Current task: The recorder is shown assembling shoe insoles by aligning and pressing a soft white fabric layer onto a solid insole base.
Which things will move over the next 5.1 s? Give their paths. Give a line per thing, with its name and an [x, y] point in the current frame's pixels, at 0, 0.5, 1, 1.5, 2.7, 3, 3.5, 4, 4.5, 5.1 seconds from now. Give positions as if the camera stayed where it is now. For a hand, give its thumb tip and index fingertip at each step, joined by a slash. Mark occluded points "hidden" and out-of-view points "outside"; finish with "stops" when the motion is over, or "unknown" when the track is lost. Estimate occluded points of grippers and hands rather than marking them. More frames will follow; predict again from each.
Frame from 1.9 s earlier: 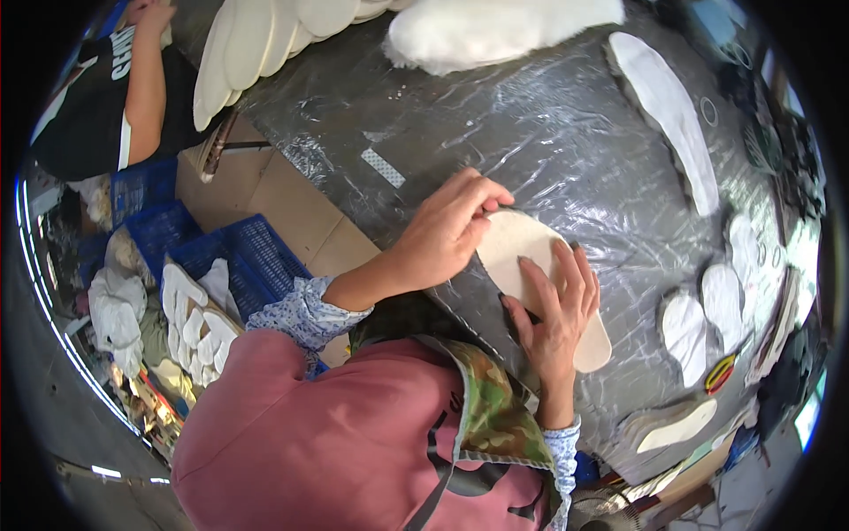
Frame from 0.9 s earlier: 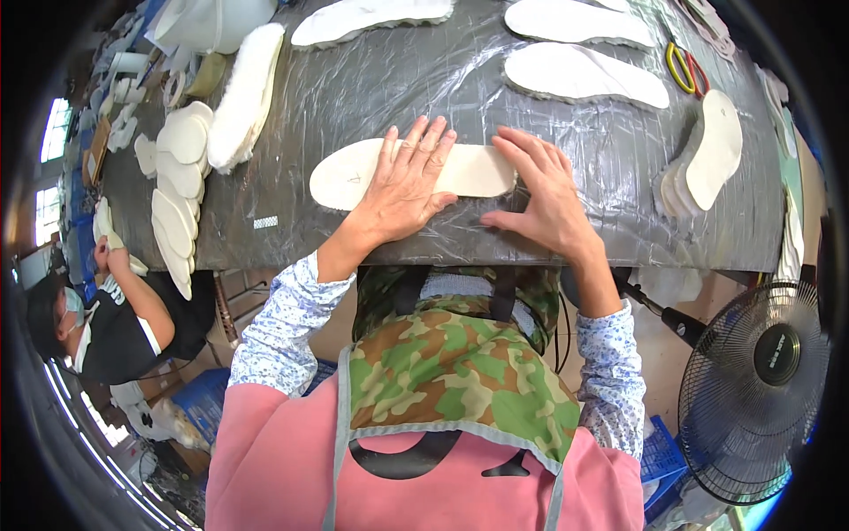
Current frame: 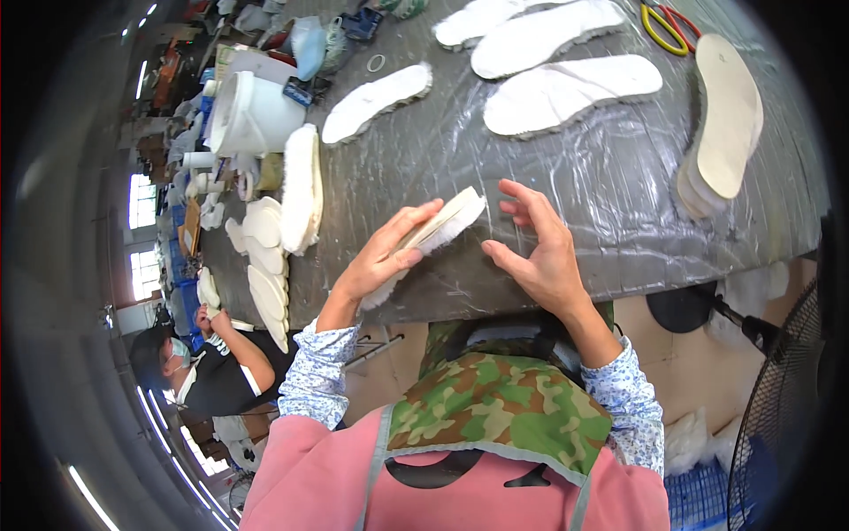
cream insole with white fleece layer: [424, 239] [417, 254] [419, 262] [422, 270] [441, 247] [422, 252] [407, 254] [401, 265] [422, 255] [445, 252]
left hand: [425, 257]/[436, 204] [420, 262]/[441, 224] [417, 247]/[454, 225] [430, 219]/[473, 239] [362, 276]/[351, 262] [380, 274]/[370, 250] [379, 268]/[376, 248] [367, 274]/[370, 258] [376, 274]/[362, 252] [493, 274]/[491, 213]
right hand: [491, 244]/[507, 183] [477, 236]/[475, 196] [476, 217]/[474, 188] [487, 223]/[489, 195] [508, 279]/[491, 237] [448, 273]/[414, 216] [432, 279]/[388, 219] [435, 283]/[382, 229] [423, 296]/[384, 236] [549, 250]/[552, 226]

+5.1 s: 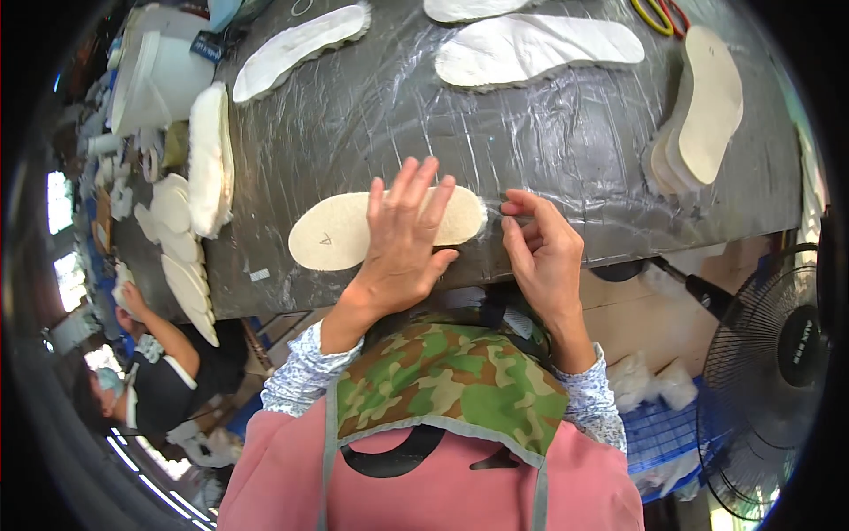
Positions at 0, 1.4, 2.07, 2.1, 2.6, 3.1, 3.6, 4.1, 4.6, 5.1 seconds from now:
cream insole with white fleece layer: [387, 226] [370, 229] [373, 230] [372, 230] [368, 233] [367, 232] [365, 233] [359, 229] [345, 238] [355, 255]
left hand: [442, 248]/[444, 180] [415, 255]/[406, 183] [413, 256]/[416, 187] [419, 252]/[424, 194] [428, 243]/[437, 206] [411, 241]/[447, 224] [401, 245]/[437, 227] [404, 240]/[409, 216] [367, 207]/[381, 189] [358, 244]/[374, 214]
right hand: [509, 220]/[513, 195] [441, 212]/[441, 216] [436, 229]/[440, 232] [437, 228]/[443, 232] [457, 215]/[467, 218] [461, 214]/[470, 221] [484, 216]/[492, 206] [439, 195]/[431, 186] [429, 213]/[391, 176] [428, 216]/[422, 193]

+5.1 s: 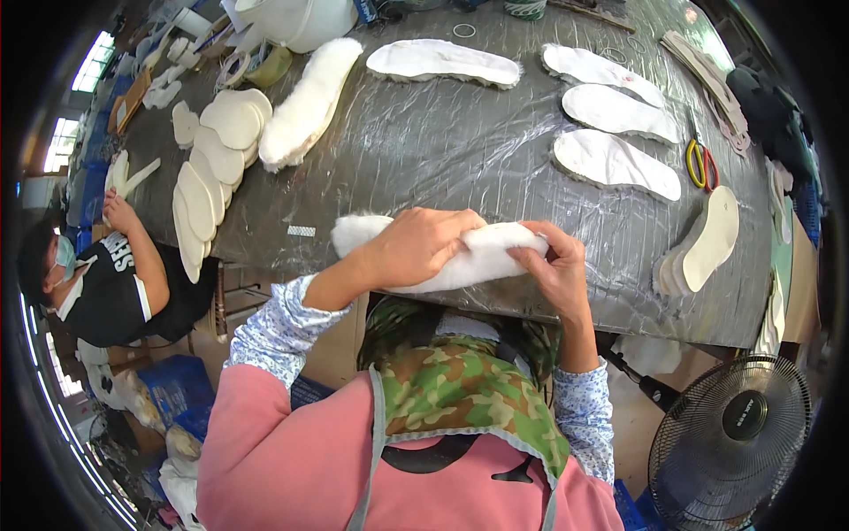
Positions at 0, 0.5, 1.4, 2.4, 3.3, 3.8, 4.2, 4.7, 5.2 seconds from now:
cream insole with white fleece layer: [440, 252] [449, 262] [433, 234] [386, 217] [386, 216] [380, 228] [387, 211] [391, 232] [402, 225]
left hand: [454, 243]/[478, 226] [371, 236]/[388, 211] [373, 305]/[366, 306] [413, 277]/[404, 273] [429, 284]/[414, 264] [402, 268]/[398, 266] [403, 252]/[409, 243] [416, 263]/[428, 269] [360, 235]/[380, 228]
right hand: [513, 248]/[516, 229] [525, 292]/[530, 270] [498, 291]/[512, 260] [430, 281]/[431, 254] [437, 276]/[444, 262] [428, 271]/[432, 279] [423, 281]/[444, 284] [439, 271]/[446, 288] [483, 270]/[498, 273]

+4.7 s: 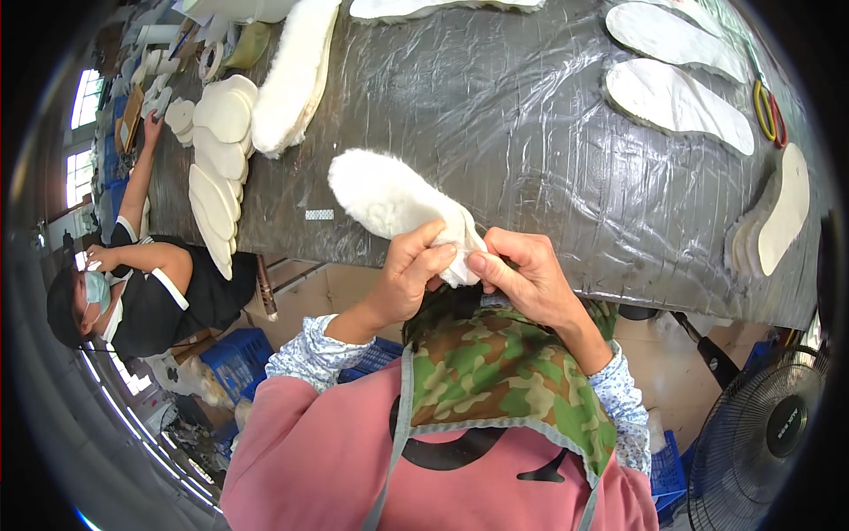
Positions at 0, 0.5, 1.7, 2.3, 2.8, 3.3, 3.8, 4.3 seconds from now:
cream insole with white fleece layer: [411, 211] [425, 199] [454, 200] [455, 198] [458, 196] [461, 197] [460, 199] [466, 192]
left hand: [447, 246]/[463, 248] [373, 222]/[400, 205] [446, 197]/[452, 174] [485, 220]/[489, 195] [471, 211]/[485, 197] [468, 212]/[483, 198] [472, 203]/[484, 186] [480, 188]/[489, 163]
right hand: [474, 256]/[486, 272] [531, 243]/[549, 245] [535, 253]/[551, 237] [545, 251]/[556, 231] [544, 247]/[556, 225] [540, 247]/[560, 227] [591, 244]/[597, 220] [457, 267]/[477, 208]

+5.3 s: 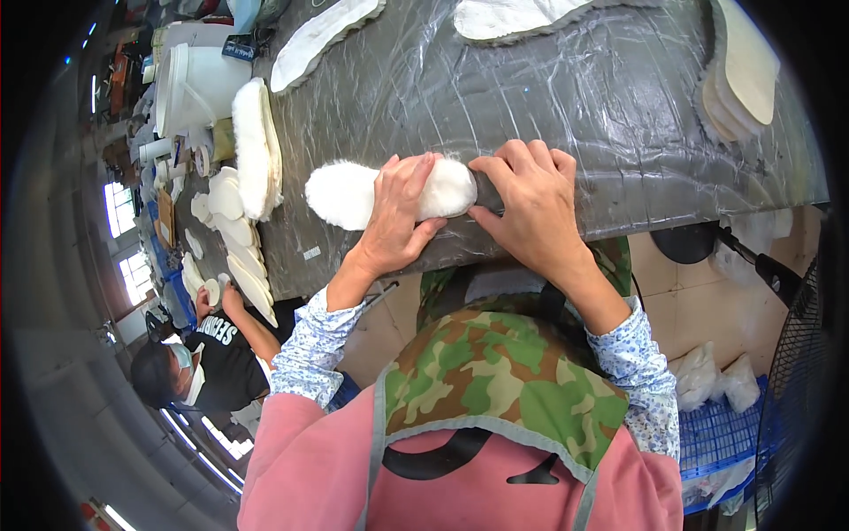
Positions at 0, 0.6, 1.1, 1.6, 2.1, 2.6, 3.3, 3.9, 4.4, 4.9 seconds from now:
cream insole with white fleece layer: [391, 191] [398, 183] [393, 183] [381, 179] [375, 181] [379, 175] [383, 173] [386, 177] [386, 185] [386, 185]
left hand: [439, 221]/[434, 157] [439, 212]/[462, 175] [441, 202]/[443, 192] [450, 215]/[411, 176] [438, 201]/[418, 176] [356, 200]/[357, 181] [434, 219]/[407, 150] [429, 222]/[446, 189] [425, 227]/[435, 200] [419, 224]/[427, 201]
right hand: [483, 207]/[481, 173] [488, 198]/[486, 161] [485, 184]/[491, 181] [453, 177]/[462, 184] [449, 179]/[458, 184] [463, 167]/[471, 160] [444, 184]/[461, 184] [453, 192]/[472, 191] [459, 197]/[474, 195] [462, 202]/[483, 198]

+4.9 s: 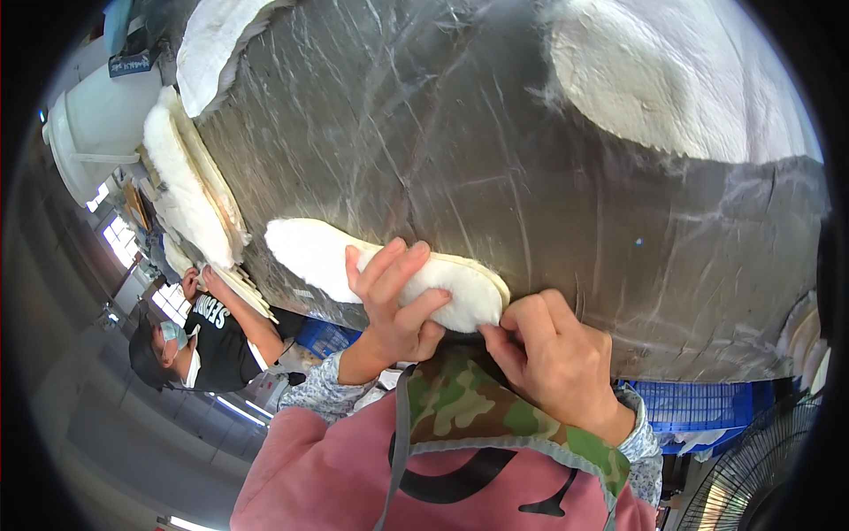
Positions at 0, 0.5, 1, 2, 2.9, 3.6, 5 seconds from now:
cream insole with white fleece layer: [389, 275] [391, 273] [390, 270] [367, 253] [357, 265] [372, 381] [298, 470]
left hand: [434, 310]/[446, 295] [444, 292]/[480, 289] [438, 294]/[462, 274] [449, 269]/[431, 245] [308, 293]/[278, 247] [290, 467]/[288, 486] [252, 458]/[217, 442]
right hand: [493, 323]/[522, 331] [522, 351]/[500, 314] [528, 354]/[527, 340] [496, 295]/[446, 262] [460, 307]/[431, 311] [488, 209]/[436, 157] [258, 483]/[237, 478]

